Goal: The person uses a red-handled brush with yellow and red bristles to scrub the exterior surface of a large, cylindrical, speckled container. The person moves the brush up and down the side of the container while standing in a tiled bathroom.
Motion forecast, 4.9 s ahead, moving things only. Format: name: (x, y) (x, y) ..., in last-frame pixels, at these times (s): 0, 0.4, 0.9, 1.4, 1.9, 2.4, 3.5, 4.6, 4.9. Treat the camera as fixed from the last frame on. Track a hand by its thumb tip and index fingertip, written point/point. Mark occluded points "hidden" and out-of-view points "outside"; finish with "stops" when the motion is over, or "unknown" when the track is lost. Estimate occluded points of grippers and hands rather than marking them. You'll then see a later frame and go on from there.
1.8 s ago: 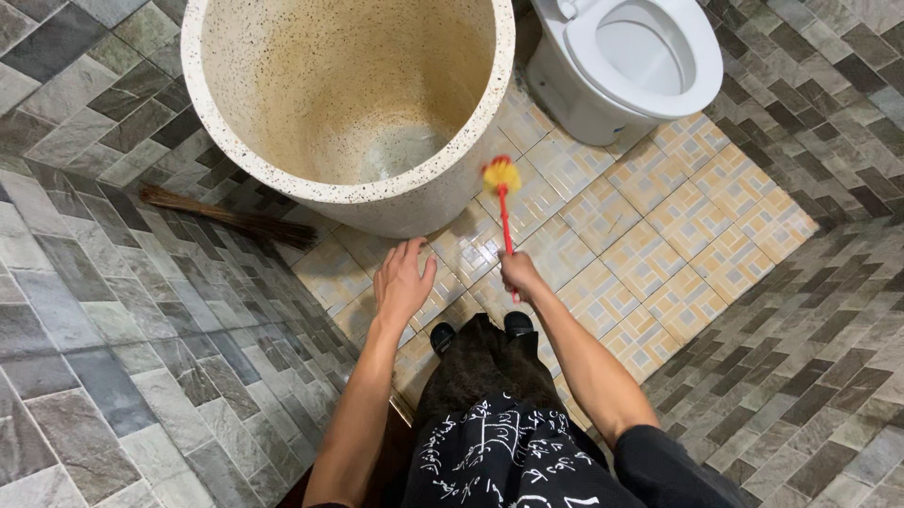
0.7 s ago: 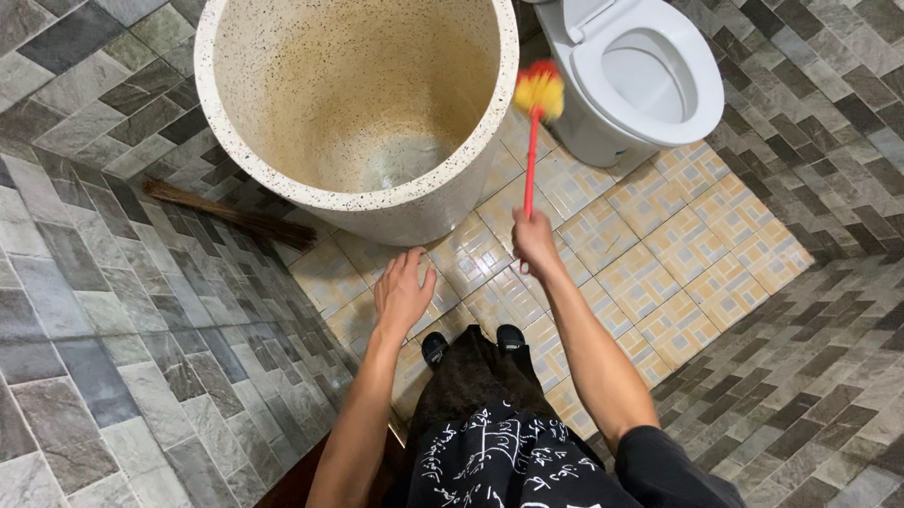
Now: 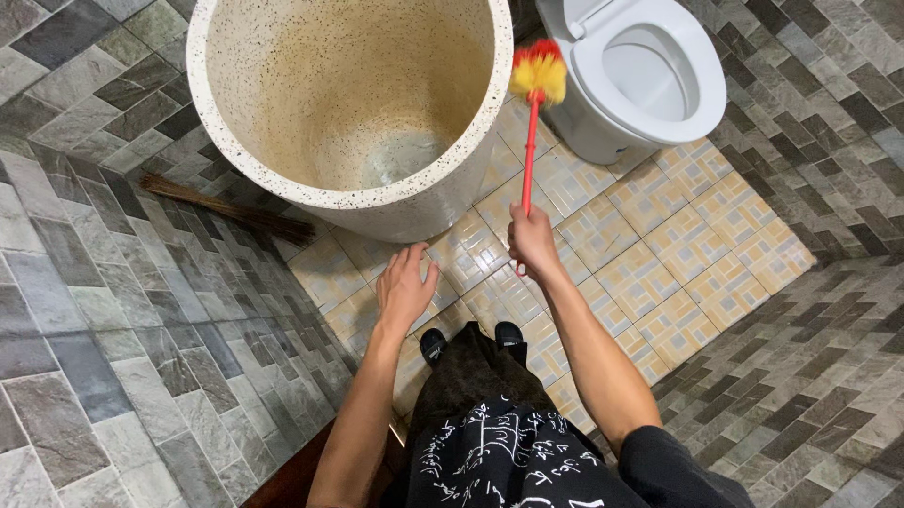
red-handled brush with yellow and red bristles: (531, 145) (506, 218) (508, 192) (520, 161) (520, 168) (513, 199) (495, 231) (531, 168) (503, 231)
right hand: (514, 206)/(516, 220) (497, 256)/(499, 269) (497, 241)/(498, 256) (508, 217)/(509, 236) (520, 217)/(511, 241) (513, 238)/(504, 260) (494, 265)/(486, 288) (523, 218)/(513, 245) (501, 259)/(494, 281)

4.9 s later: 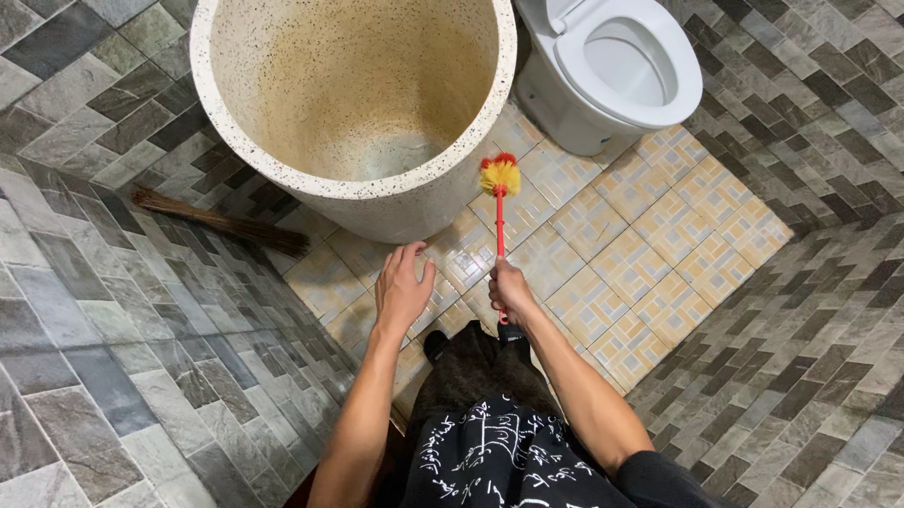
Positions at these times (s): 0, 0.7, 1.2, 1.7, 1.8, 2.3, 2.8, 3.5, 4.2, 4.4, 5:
red-handled brush with yellow and red bristles: (500, 224) (498, 232) (516, 184) (523, 169) (520, 175) (515, 191) (488, 247) (495, 234) (490, 239) (523, 169) (502, 213)
right hand: (500, 252)/(495, 274) (500, 257)/(496, 278) (513, 227)/(504, 252) (518, 222)/(512, 246) (514, 224)/(506, 248) (510, 236)/(504, 260) (491, 283)/(488, 304) (495, 266)/(491, 288) (491, 274)/(490, 294) (516, 222)/(510, 246) (501, 251)/(496, 274)

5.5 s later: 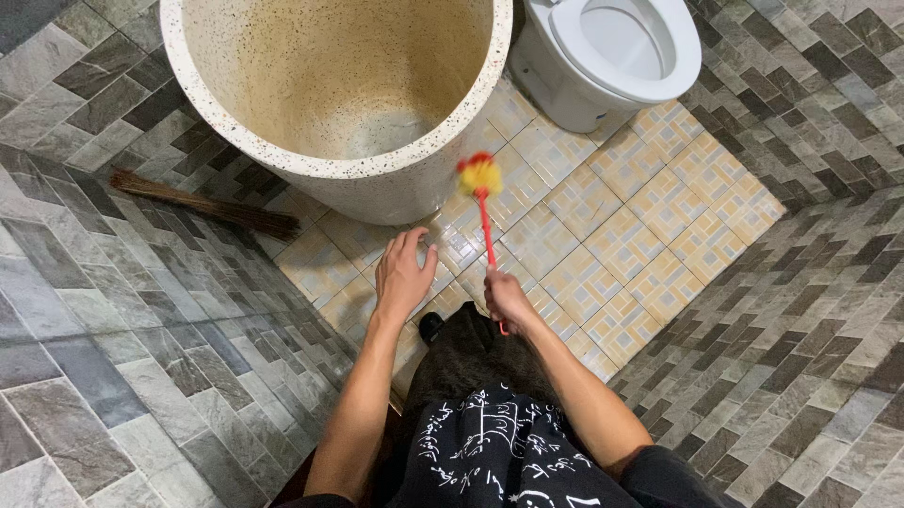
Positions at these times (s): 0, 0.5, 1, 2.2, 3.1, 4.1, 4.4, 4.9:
red-handled brush with yellow and red bristles: (486, 227) (535, 153) (494, 213) (480, 195) (489, 215) (516, 173) (490, 215) (511, 173)
right hand: (490, 264)/(488, 287) (527, 209)/(524, 233) (496, 253)/(497, 274) (482, 241)/(486, 260) (486, 256)/(487, 275) (503, 229)/(503, 250) (479, 259)/(478, 278) (495, 228)/(495, 246)

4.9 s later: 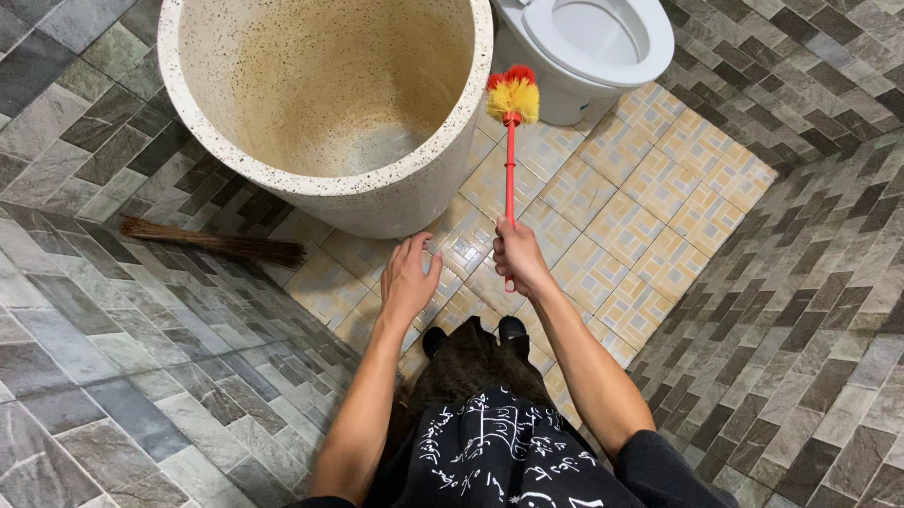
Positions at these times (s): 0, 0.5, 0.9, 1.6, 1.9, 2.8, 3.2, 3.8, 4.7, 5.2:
red-handled brush with yellow and red bristles: (510, 165) (491, 211) (496, 201) (497, 208) (475, 242) (494, 215) (494, 223) (512, 186) (471, 243) (511, 181)
right hand: (501, 221)/(503, 238) (486, 252)/(489, 266) (486, 247)/(488, 263) (489, 256)/(489, 271) (478, 279)/(479, 294) (489, 263)/(497, 275) (486, 271)/(488, 280) (500, 239)/(504, 252) (470, 283)/(475, 294) (490, 243)/(498, 260)

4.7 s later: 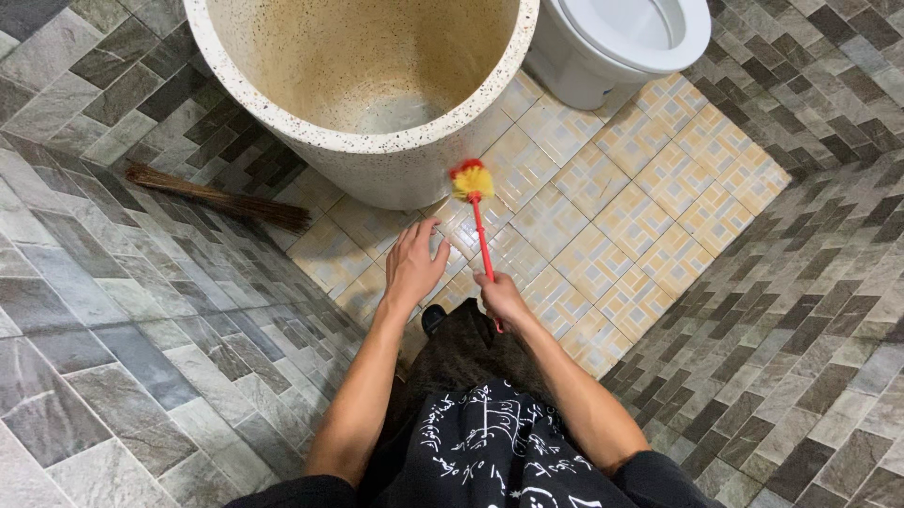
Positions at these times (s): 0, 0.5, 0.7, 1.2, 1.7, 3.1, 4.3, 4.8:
red-handled brush with yellow and red bristles: (480, 230) (528, 170) (489, 224) (520, 183) (521, 183) (514, 188) (507, 187) (490, 224)
right hand: (477, 270)/(480, 282) (500, 231)/(507, 249) (481, 271)/(487, 285) (495, 242)/(504, 262) (496, 242)/(505, 259) (492, 247)/(503, 265) (488, 244)/(495, 262) (482, 272)/(486, 285)

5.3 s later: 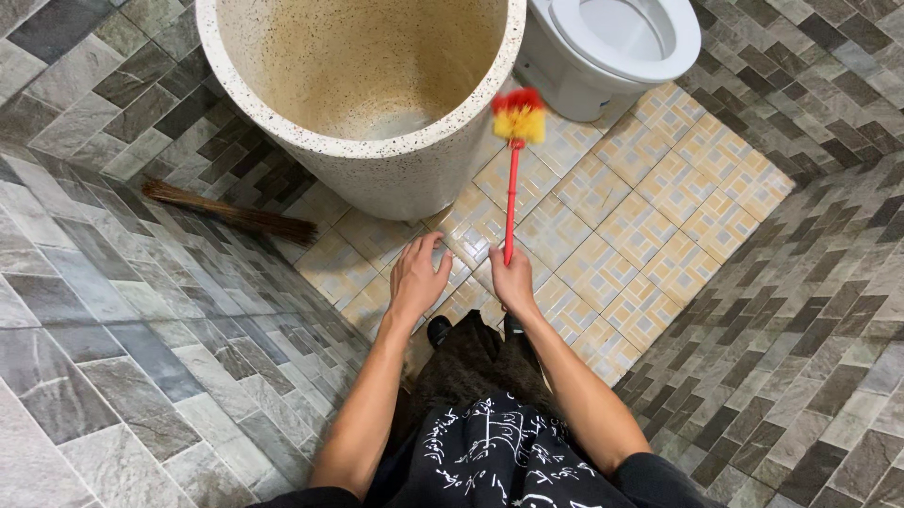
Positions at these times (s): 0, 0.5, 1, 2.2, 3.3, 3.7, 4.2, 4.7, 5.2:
red-handled brush with yellow and red bristles: (513, 192) (523, 180) (493, 228) (518, 187) (499, 219) (506, 211) (493, 228) (513, 199) (515, 198)
right hand: (493, 247)/(499, 264) (498, 239)/(507, 256) (483, 277)/(494, 292) (496, 244)/(505, 260) (486, 273)/(494, 287) (493, 265)/(501, 279) (487, 278)/(496, 290) (493, 255)/(502, 272) (497, 254)/(506, 270)

